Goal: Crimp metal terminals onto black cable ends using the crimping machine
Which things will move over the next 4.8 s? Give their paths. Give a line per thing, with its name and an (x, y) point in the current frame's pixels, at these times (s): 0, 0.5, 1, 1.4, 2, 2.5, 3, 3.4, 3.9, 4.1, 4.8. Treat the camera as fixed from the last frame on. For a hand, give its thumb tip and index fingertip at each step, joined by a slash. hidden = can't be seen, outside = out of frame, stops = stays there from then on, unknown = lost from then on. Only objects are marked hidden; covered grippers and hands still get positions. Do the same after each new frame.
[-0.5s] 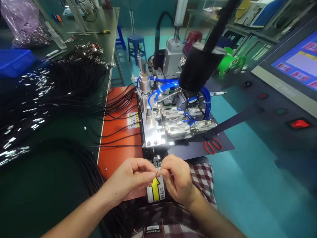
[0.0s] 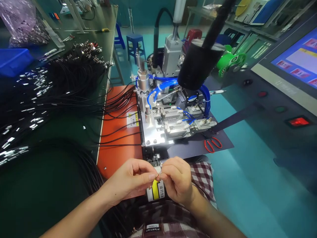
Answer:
black cable with stripped wire ends: (157, 177) (156, 170) (155, 168) (155, 169) (156, 171) (158, 174) (158, 176) (156, 178) (157, 178) (157, 175) (155, 168)
left hand: (159, 174)/(156, 181) (160, 170)/(155, 175) (158, 167)/(156, 171) (158, 170)/(158, 168) (158, 171)/(156, 172) (162, 176)/(160, 177) (161, 176)/(162, 180) (156, 178)/(160, 181) (157, 179)/(158, 184) (159, 176)/(159, 182) (159, 167)/(154, 172)
right hand: (163, 174)/(161, 179) (162, 169)/(164, 172) (159, 169)/(161, 173) (158, 170)/(159, 176) (159, 173)/(159, 179) (167, 167)/(164, 171) (165, 172)/(167, 178) (166, 182)/(164, 183) (160, 171)/(164, 176) (159, 169)/(162, 174) (156, 172)/(159, 176)

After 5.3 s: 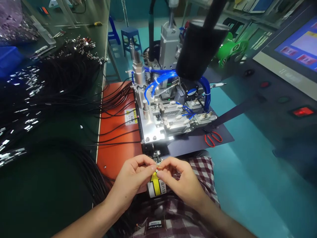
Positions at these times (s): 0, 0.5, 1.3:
right hand: (156, 171)/(158, 174) (161, 165)/(164, 171) (159, 166)/(162, 169)

